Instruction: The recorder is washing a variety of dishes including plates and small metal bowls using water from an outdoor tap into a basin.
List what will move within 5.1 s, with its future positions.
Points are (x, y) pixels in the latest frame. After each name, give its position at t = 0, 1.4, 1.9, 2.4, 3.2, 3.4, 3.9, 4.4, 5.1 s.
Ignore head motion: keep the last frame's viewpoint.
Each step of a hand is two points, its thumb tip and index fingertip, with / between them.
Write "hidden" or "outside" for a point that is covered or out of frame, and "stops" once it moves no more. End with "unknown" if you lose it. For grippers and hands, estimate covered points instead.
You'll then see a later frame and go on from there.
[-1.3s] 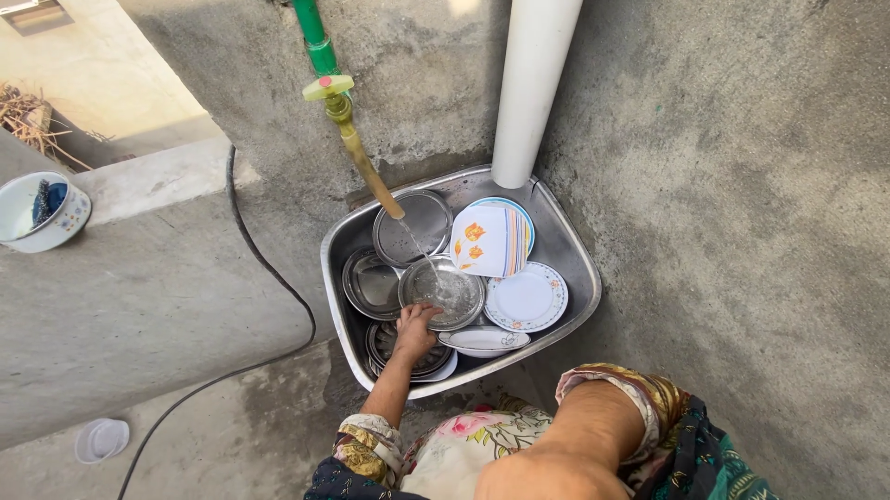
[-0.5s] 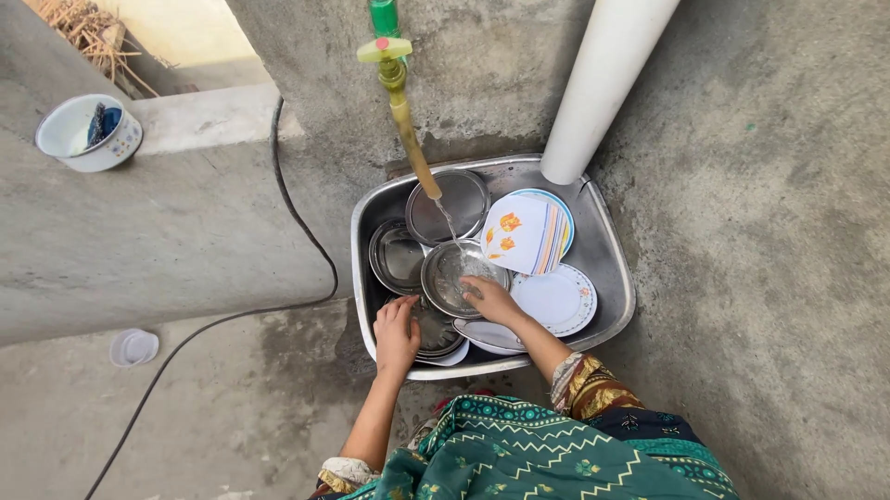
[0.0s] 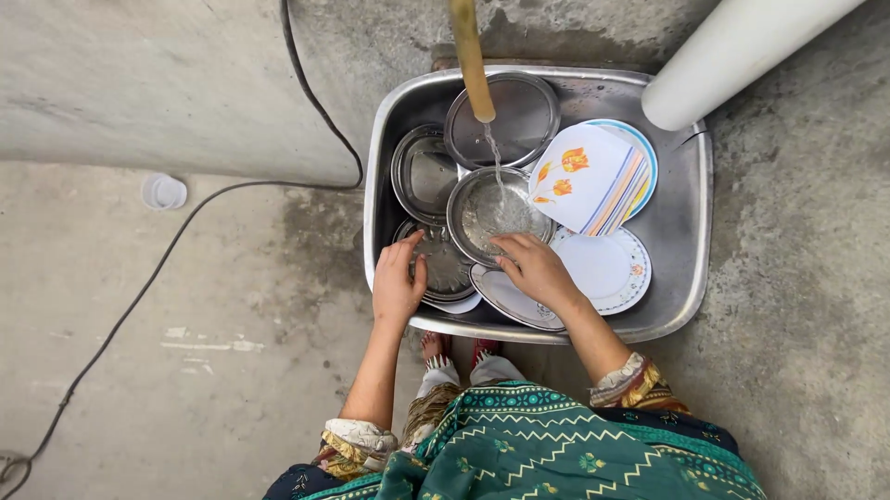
left hand: (420, 257)/(420, 233) (431, 255)/(426, 234) (432, 255)/(428, 233) (433, 262)/(430, 240) (433, 260)/(436, 238) (430, 260)/(433, 239) (437, 251)/(434, 231) stops
right hand: (498, 262)/(492, 240) (508, 264)/(501, 251) (510, 257)/(503, 244) (512, 236)/(507, 222) (528, 224)/(527, 206) (519, 226)/(517, 209) (510, 232)/(506, 218) (503, 257)/(499, 244) (493, 207)/(483, 201)

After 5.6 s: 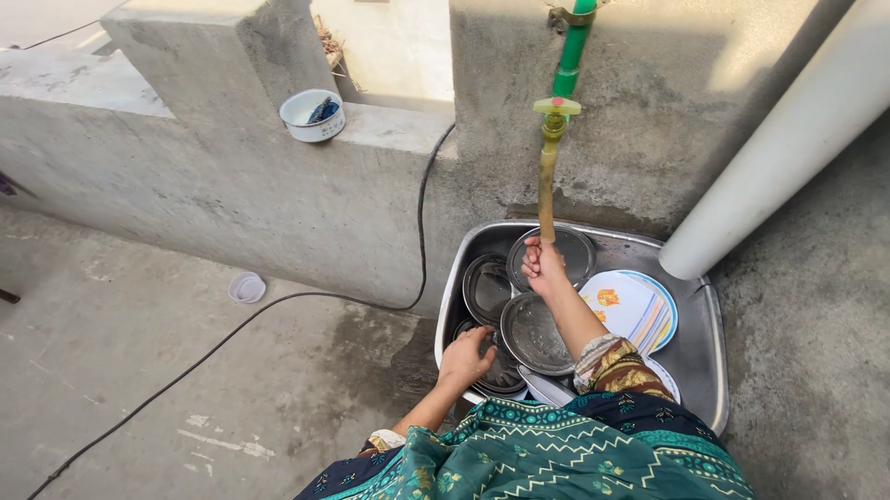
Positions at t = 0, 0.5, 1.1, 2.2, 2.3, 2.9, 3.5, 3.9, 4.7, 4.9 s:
plain round steel plate: (540, 332) (540, 332) (540, 332) (541, 334) (542, 333) (543, 336) (542, 340) (539, 336) (476, 269) (466, 283)
left hand: (494, 351)/(492, 330) (523, 279)/(530, 271) (538, 237)/(553, 237) (506, 329)/(512, 312) (517, 344)/(527, 325) (504, 352)/(517, 331) (500, 356)/(508, 351) (517, 324)/(518, 314) (400, 236)/(440, 244) (426, 262)/(448, 275)
right hand: (542, 234)/(531, 242) (531, 271)/(521, 266) (589, 362)/(589, 350) (574, 369)/(572, 365) (567, 372)/(563, 365) (556, 379)/(550, 366) (548, 387)/(545, 378) (558, 355)/(558, 345) (524, 283)/(520, 276) (504, 313)/(488, 303)

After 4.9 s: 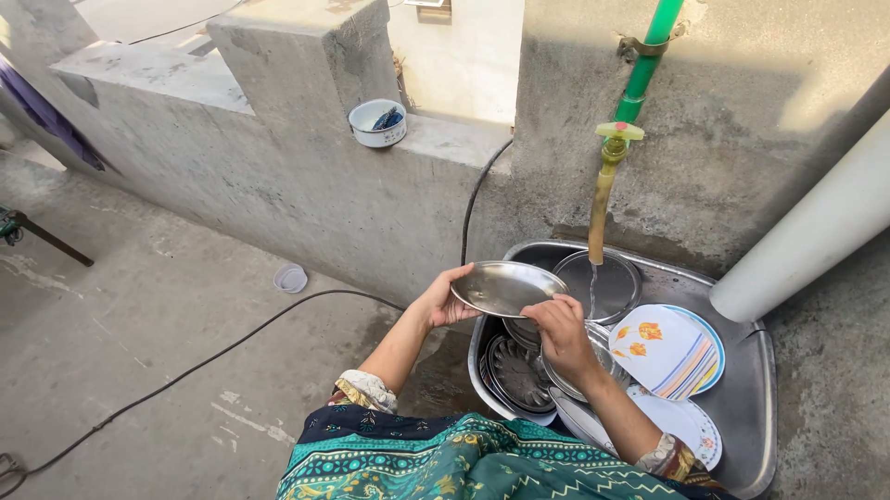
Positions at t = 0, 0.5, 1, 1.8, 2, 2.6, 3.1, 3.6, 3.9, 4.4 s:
plain round steel plate: (508, 289) (520, 252) (489, 226) (437, 145) (443, 143) stops
fluted round steel plate: (523, 372) (523, 372) (523, 372) (523, 372) (523, 372) (523, 372) (510, 379) (515, 377) (518, 372) (578, 299)
left hand: (469, 265)/(488, 282) (486, 271)/(489, 224) (464, 248)/(449, 222) (415, 151)/(407, 158) (417, 147)/(412, 158) (424, 203)/(431, 201) (506, 319)/(499, 296) stops
right hand: (541, 324)/(527, 312) (568, 350)/(571, 328) (583, 394)/(585, 374) (582, 412)/(590, 403) (582, 413)/(590, 404) (583, 409)/(582, 412) (490, 390)/(502, 387) (499, 389)/(504, 386) (522, 353)/(528, 355) (600, 286)/(595, 295)

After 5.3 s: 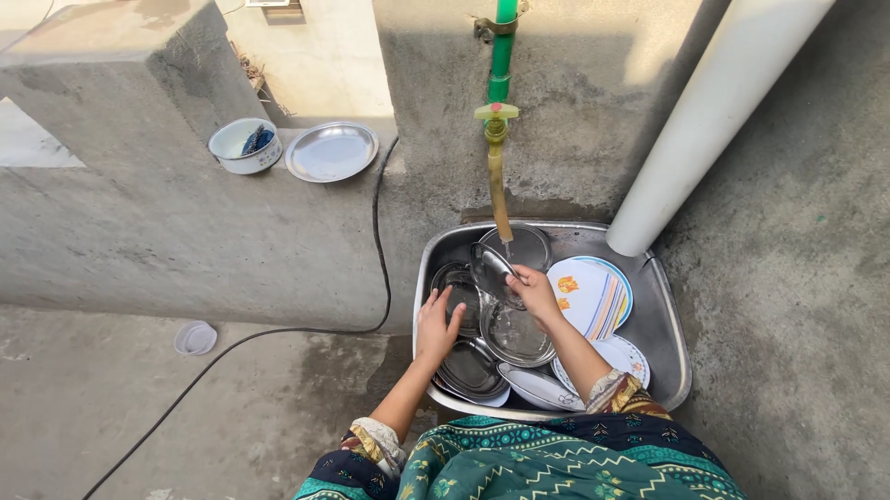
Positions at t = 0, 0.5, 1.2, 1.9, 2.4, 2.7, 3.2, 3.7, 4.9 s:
fluted round steel plate: (498, 275) (530, 289) (506, 291) (506, 307) (498, 310) (500, 305) (495, 307) (500, 305) (504, 311)
left hand: (463, 306)/(450, 286) (499, 276)/(504, 267) (466, 287)/(475, 279) (479, 337)/(474, 318) (472, 338)/(467, 322) (470, 335)/(459, 311) (467, 334)/(454, 313) (466, 324)/(456, 311) (459, 311)/(461, 300)
right hand: (507, 277)/(502, 269) (544, 333)/(546, 315) (546, 318)/(544, 308) (539, 320)/(547, 302) (531, 322)/(538, 305) (533, 322)/(539, 305) (525, 324)/(533, 314) (529, 322)/(537, 314) (535, 320)/(539, 316)

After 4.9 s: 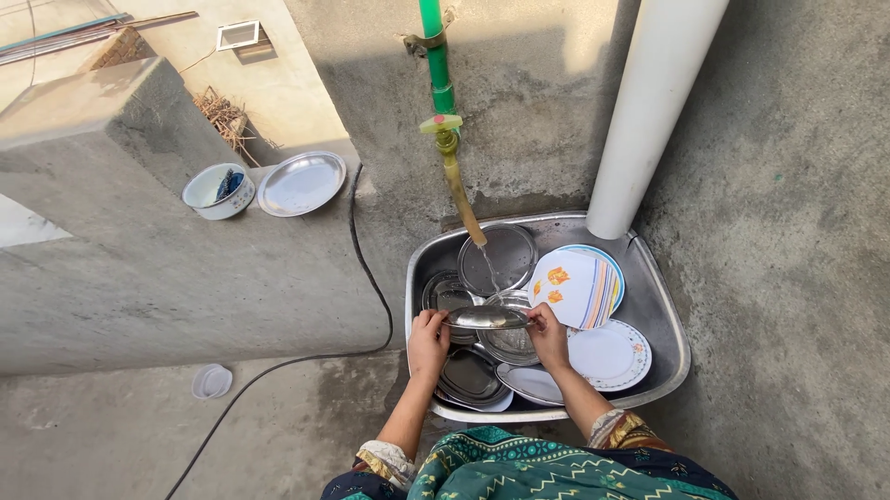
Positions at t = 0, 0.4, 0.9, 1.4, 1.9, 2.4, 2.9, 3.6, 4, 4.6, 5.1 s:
fluted round steel plate: (487, 318) (476, 329) (340, 238) (296, 181) stops
left hand: (444, 324)/(444, 313) (431, 335)/(434, 314) (341, 276)/(348, 278) (296, 209)/(308, 212) (299, 192)/(309, 203) (293, 205)/(307, 204) (285, 211)/(306, 209) (448, 346)/(446, 331) (447, 348)/(445, 335) (451, 350)/(449, 339) (453, 351)/(450, 341)
right hand: (524, 321)/(527, 316) (518, 327)/(517, 318) (495, 341)/(493, 337) (485, 373)/(489, 362) (495, 368)/(501, 359) (503, 368)/(502, 358) (508, 362)/(504, 356) (492, 289)/(485, 287) (491, 276)/(481, 274) (489, 358)/(509, 331) (500, 358)/(505, 350)

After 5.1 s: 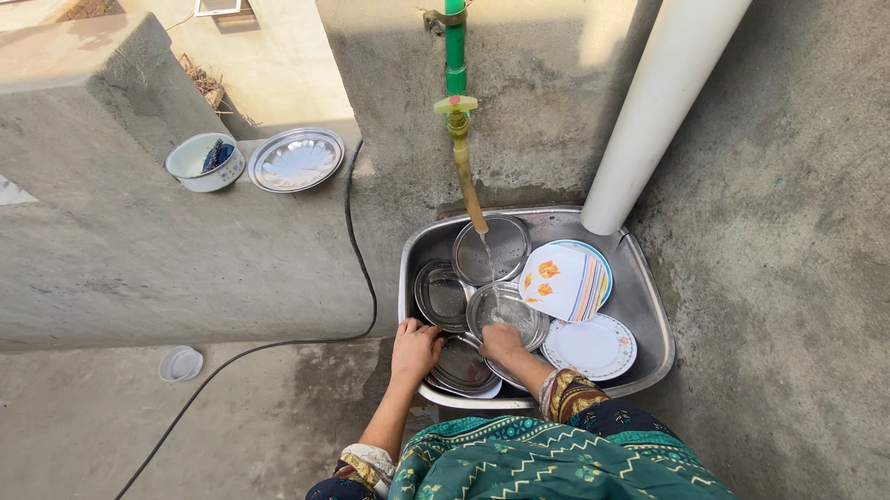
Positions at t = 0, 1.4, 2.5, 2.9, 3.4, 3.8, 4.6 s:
steel plate with squarish centre: (506, 318) (500, 330) (475, 306) (448, 285) (477, 298) (487, 306) (493, 306)
left hand: (441, 340)/(438, 329) (441, 338)/(440, 329) (430, 302)/(447, 309) (438, 311)/(409, 290) (448, 313)/(427, 292) (461, 335)/(446, 321) (464, 340)/(448, 326)
right hand: (485, 348)/(489, 341) (472, 340)/(479, 335) (503, 318)/(494, 311) (535, 319)/(530, 304) (518, 317)/(512, 314) (523, 320)/(524, 310) (530, 321)/(534, 310)

